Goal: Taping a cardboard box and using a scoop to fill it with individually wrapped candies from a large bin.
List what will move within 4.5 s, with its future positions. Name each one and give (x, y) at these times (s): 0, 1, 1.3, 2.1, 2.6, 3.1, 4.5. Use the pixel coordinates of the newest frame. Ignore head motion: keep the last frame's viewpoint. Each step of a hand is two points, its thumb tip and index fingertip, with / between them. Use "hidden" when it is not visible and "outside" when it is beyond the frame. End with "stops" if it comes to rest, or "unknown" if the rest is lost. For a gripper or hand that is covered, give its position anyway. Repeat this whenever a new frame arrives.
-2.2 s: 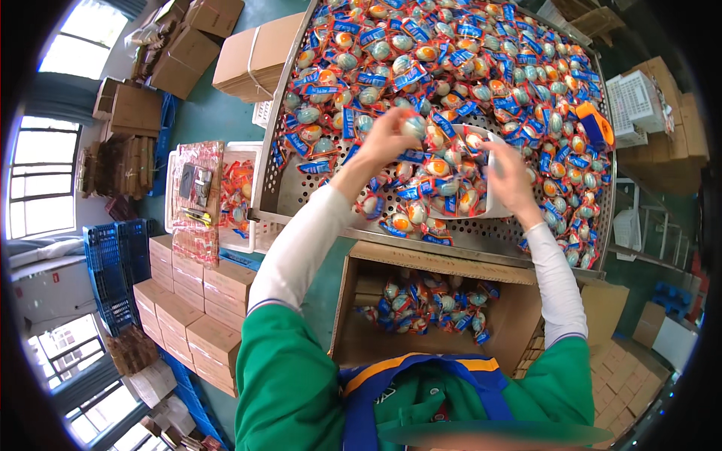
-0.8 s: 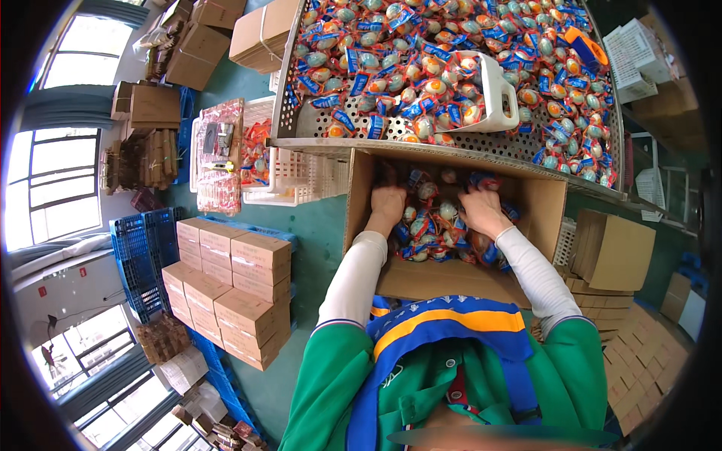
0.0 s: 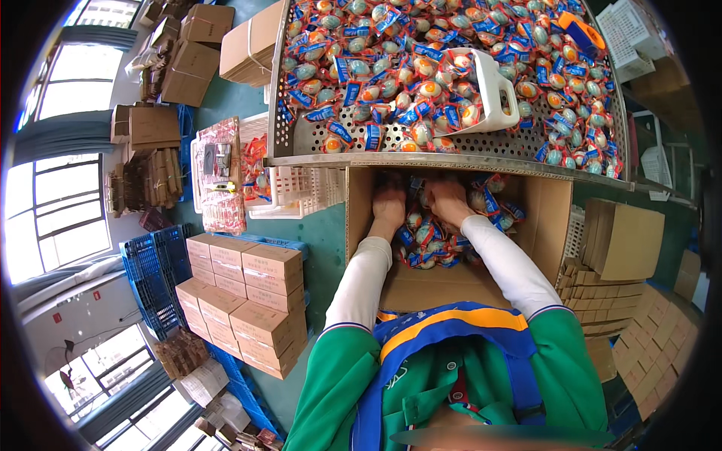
small heap of wrapped egg-shaped candies: (442, 225) (450, 228) (451, 228) (446, 230) (459, 227) (465, 229) (447, 224)
left hand: (399, 202)/(397, 181) (422, 217)/(418, 196) (419, 207)/(419, 198) (419, 176)/(421, 188) (426, 176)/(422, 190) (452, 204)/(445, 191) (497, 233)/(506, 217)
right hand: (432, 202)/(430, 192) (446, 198)/(452, 190) (466, 203)/(471, 188) (460, 218)/(457, 197) (500, 200)/(508, 189) (513, 201)/(515, 187) (531, 209)/(531, 184)

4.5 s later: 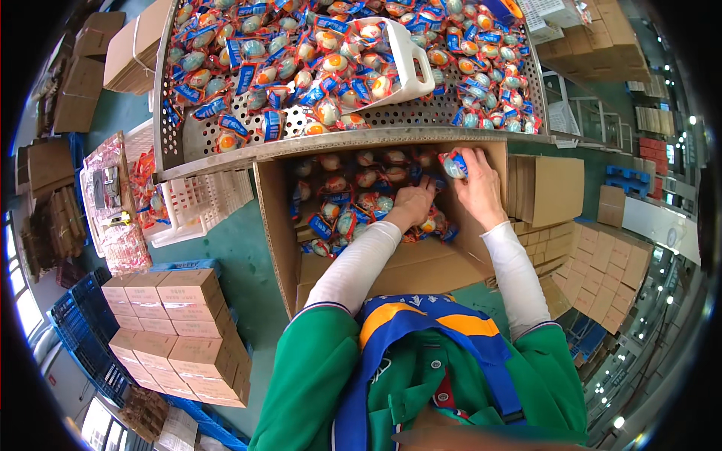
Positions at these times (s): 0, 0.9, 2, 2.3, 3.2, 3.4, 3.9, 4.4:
left hand: (422, 203)/(428, 185) (380, 205)/(384, 189) (298, 190)/(297, 184) (295, 203)/(296, 191) (299, 192)/(308, 172) (322, 212)/(319, 192) (311, 213)/(306, 213) (319, 217)/(309, 210)
right hand: (460, 173)/(458, 148) (431, 183)/(427, 171) (338, 228)/(338, 205) (335, 227)/(333, 202) (344, 237)/(340, 214) (347, 235)/(346, 214) (345, 211)/(332, 197) (360, 238)/(352, 223)

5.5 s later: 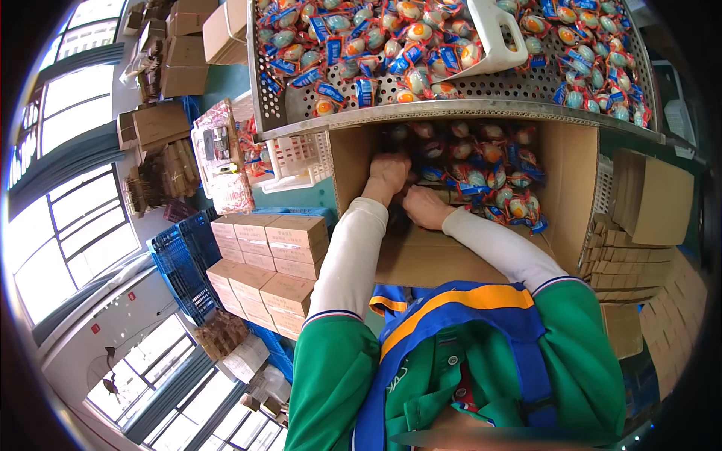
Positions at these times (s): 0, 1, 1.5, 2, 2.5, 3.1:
left hand: (400, 167)/(399, 164) (425, 206)/(420, 180) (427, 205)/(424, 180) (440, 200)/(437, 192) (450, 199)/(450, 192) (469, 184)/(474, 171)
right hand: (415, 210)/(410, 203) (439, 209)/(437, 188) (443, 225)/(441, 190) (464, 201)/(459, 182) (502, 161)/(501, 159) (501, 192)/(506, 171)

